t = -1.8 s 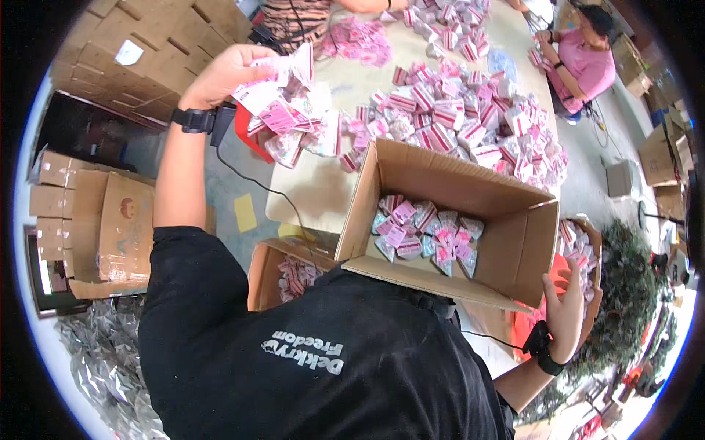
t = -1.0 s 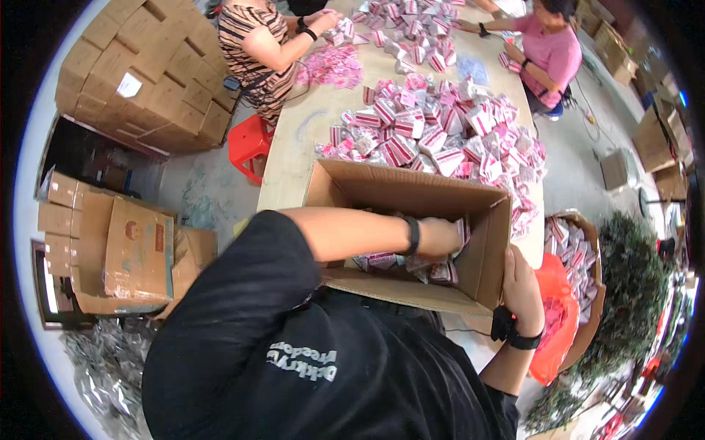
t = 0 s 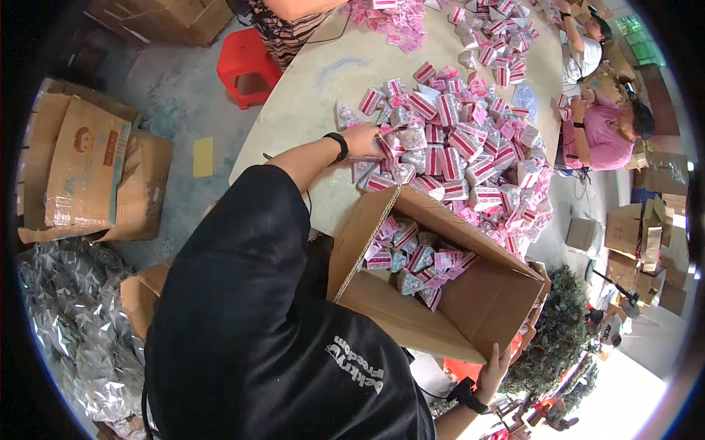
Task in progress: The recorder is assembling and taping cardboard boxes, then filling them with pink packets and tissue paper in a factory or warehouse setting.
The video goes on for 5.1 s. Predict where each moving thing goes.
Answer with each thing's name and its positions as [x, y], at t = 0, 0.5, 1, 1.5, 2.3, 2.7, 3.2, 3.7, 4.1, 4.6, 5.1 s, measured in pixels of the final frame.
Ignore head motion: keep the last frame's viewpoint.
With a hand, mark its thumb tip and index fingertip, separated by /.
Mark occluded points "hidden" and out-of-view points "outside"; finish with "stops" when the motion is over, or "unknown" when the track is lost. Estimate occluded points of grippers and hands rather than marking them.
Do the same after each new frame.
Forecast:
large open cardboard box: [433, 273] [430, 261] [432, 243] [449, 283] [449, 283] [449, 283] [449, 283] [449, 283] [436, 266] [426, 235] [402, 201]
bunch of pink cake-slice packets: [391, 152] [385, 134] [499, 168] [500, 388] [558, 349] [531, 342] [466, 280] [439, 281] hidden hidden hidden
left hand: [380, 163]/[378, 141] [402, 106]/[395, 108] [562, 133]/[549, 93] outside [574, 368]/[598, 361] [566, 353]/[610, 325] [474, 268]/[478, 259] [390, 233]/[397, 193] [323, 234]/[324, 225] [338, 208]/[348, 196] [252, 206]/[261, 212]
right hand: [496, 346]/[503, 333] [493, 340]/[498, 327] [499, 336]/[517, 316] [523, 357]/[554, 301] [603, 331]/[619, 305] [580, 330]/[592, 300] [503, 299]/[514, 280] [505, 325]/[525, 312] [506, 302]/[513, 289] [517, 306]/[518, 292] [399, 360]/[406, 361]

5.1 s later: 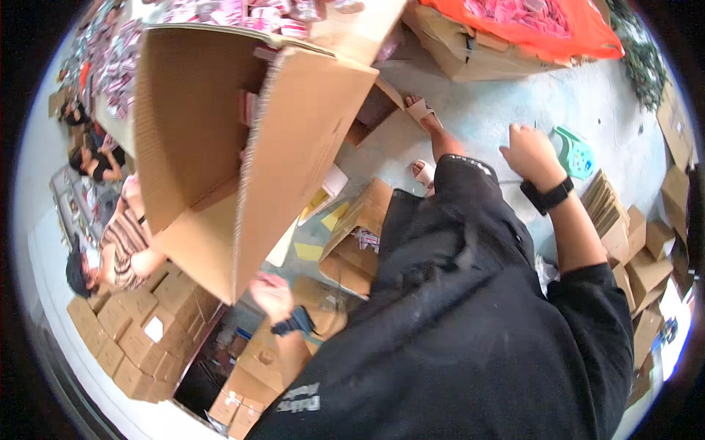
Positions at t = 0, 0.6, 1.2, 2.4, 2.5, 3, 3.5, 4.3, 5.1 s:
smaller cardboard box with open flaps: [369, 110] [364, 104] [421, 136] [458, 128] [480, 137] [435, 165] [353, 388] [242, 351] [216, 330]
long white tissue paper sheet: hidden [356, 97] [423, 142] [449, 137] [464, 142] [436, 155] [366, 317] [249, 339] [247, 286]
left hand: [254, 278]/[262, 271] [387, 136]/[377, 127] [447, 194]/[440, 187] [453, 184]/[451, 182] [464, 186]/[462, 184] [442, 227]/[436, 225] [361, 352]/[367, 344] [238, 384]/[237, 379] [291, 296]/[291, 291]
right hand: [501, 149]/[512, 138] [468, 220]/[471, 223] [475, 208]/[478, 210] [518, 145]/[516, 149] [520, 117]/[516, 124] [505, 59]/[505, 69] [475, 116]/[474, 116] [436, 77]/[440, 80] [439, 75]/[449, 83]

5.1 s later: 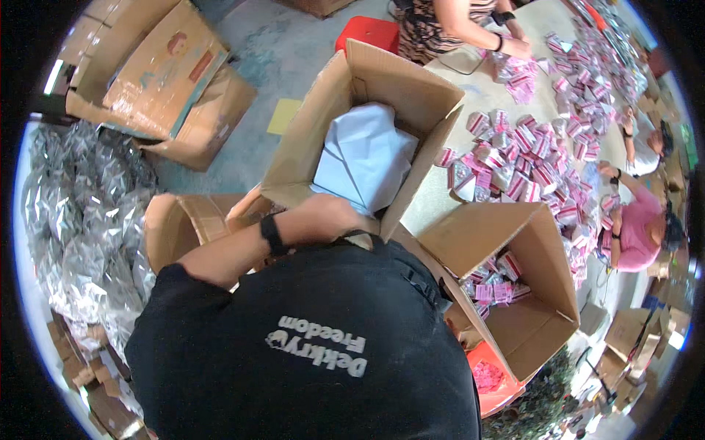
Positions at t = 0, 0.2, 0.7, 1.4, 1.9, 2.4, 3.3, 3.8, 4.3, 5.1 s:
smaller cardboard box with open flaps: [363, 141] [390, 126] stops
long white tissue paper sheet: [363, 156] [361, 153] [366, 167] [416, 87] [416, 149] [408, 143] [430, 137] [422, 135] [445, 164] [449, 177]
white tissue paper sheet: hidden hidden [362, 172] [396, 84] [390, 126] [392, 130] [419, 133] [414, 132] [426, 145] [426, 154]
left hand: [343, 223]/[346, 221] [346, 192]/[343, 181] [360, 133]/[376, 124] [351, 51]/[361, 53] [404, 168]/[425, 125] [409, 188]/[427, 141] [439, 195]/[458, 173] [444, 171]/[452, 158] [430, 168]/[417, 163] [446, 242]/[456, 193]
right hand: [447, 320]/[439, 322] [453, 320]/[444, 322] [457, 319]/[448, 319] [436, 308]/[429, 305] [426, 312]/[421, 308] [432, 301]/[434, 298] [480, 261]/[481, 234] [490, 258]/[491, 233] [478, 238]/[483, 216] [476, 224]/[467, 206]

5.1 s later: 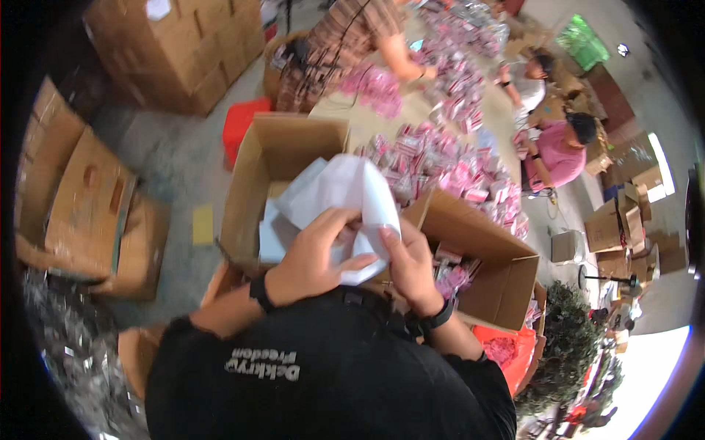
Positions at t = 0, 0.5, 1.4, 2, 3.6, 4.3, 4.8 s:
large open cardboard box: [468, 262] [468, 262] [468, 262] [468, 262] [468, 262] [468, 262] [444, 257]
long white tissue paper sheet: [344, 207] [329, 209] [338, 217] [335, 218] [472, 229] [502, 321] [554, 269]
white tissue paper sheet: [319, 198] [309, 206] [312, 211] [308, 213] [240, 190] [277, 209] [277, 209]
left hand: [367, 257]/[356, 217] [370, 250]/[372, 225] [356, 227]/[367, 232] [366, 235]/[371, 235] [195, 181]/[199, 161] [395, 252]/[406, 218] [411, 263]/[418, 221]
right hand: [384, 231]/[372, 222] [383, 239]/[373, 229] [387, 236]/[380, 232] [369, 251]/[376, 229] [600, 270]/[609, 260] [641, 334]/[649, 320] [520, 288]/[531, 253]

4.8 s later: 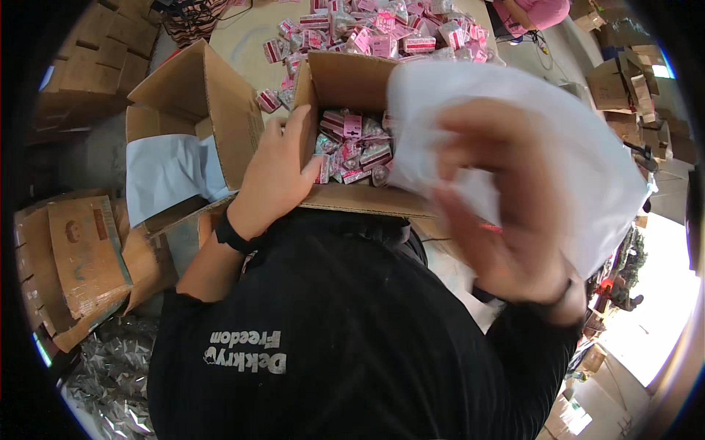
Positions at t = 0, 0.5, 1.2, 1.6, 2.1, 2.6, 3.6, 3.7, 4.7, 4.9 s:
large open cardboard box: [380, 134] [417, 144] stops
long white tissue paper sheet: [518, 148] [524, 189] [606, 256] [627, 244] [629, 255] [628, 231] [631, 259] [632, 254] [577, 169] [555, 165]
left hand: [319, 160]/[306, 107] [434, 144]/[420, 96] [534, 166]/[564, 155] [580, 223]/[593, 152] [607, 195]/[606, 184] [665, 145]/[670, 162] unknown
right hand: [447, 189]/[446, 119] [449, 152]/[449, 128] [629, 255]/[638, 204] [673, 222]/[674, 185] [677, 279]/[683, 257] [674, 228]/[672, 217] unknown

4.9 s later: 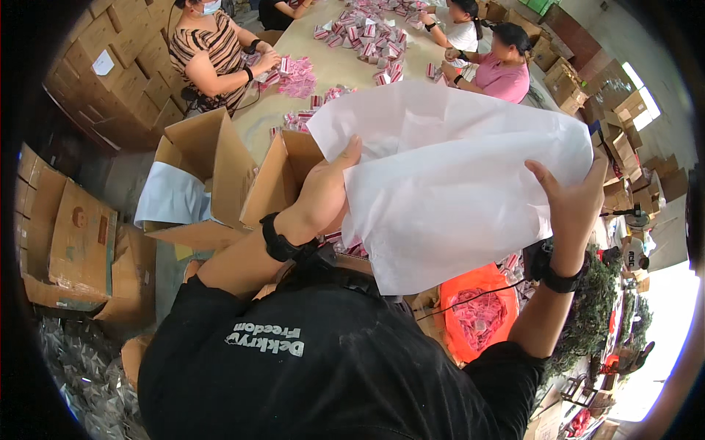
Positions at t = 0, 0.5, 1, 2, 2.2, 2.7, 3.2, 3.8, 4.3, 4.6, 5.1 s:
large open cardboard box: [331, 203] [331, 203] [331, 203] [331, 203] [331, 203] [331, 203] [369, 200] [363, 201] [367, 205] [366, 201] [360, 186]
long white tissue paper sheet: [452, 181] [455, 207] [378, 184] [351, 231] [349, 223] [358, 229] [349, 226] stops
left hand: [353, 138]/[383, 145] [385, 204]/[396, 195] [301, 161]/[313, 151] [331, 218]/[327, 216] [348, 207]/[344, 208] [355, 244]/[367, 214] [360, 253]/[371, 217] [357, 257]/[387, 243] [349, 251]/[364, 217] [360, 222]/[368, 194] [341, 113]/[352, 102]
right hand: [531, 161]/[578, 151] [512, 180]/[554, 168] [478, 178]/[501, 135] [369, 228]/[377, 210] [378, 210]/[395, 193] [421, 247]/[437, 223] [415, 244]/[423, 232] [427, 236]/[428, 228] [425, 241]/[427, 234] [433, 243]/[435, 235] [437, 233]/[436, 226]

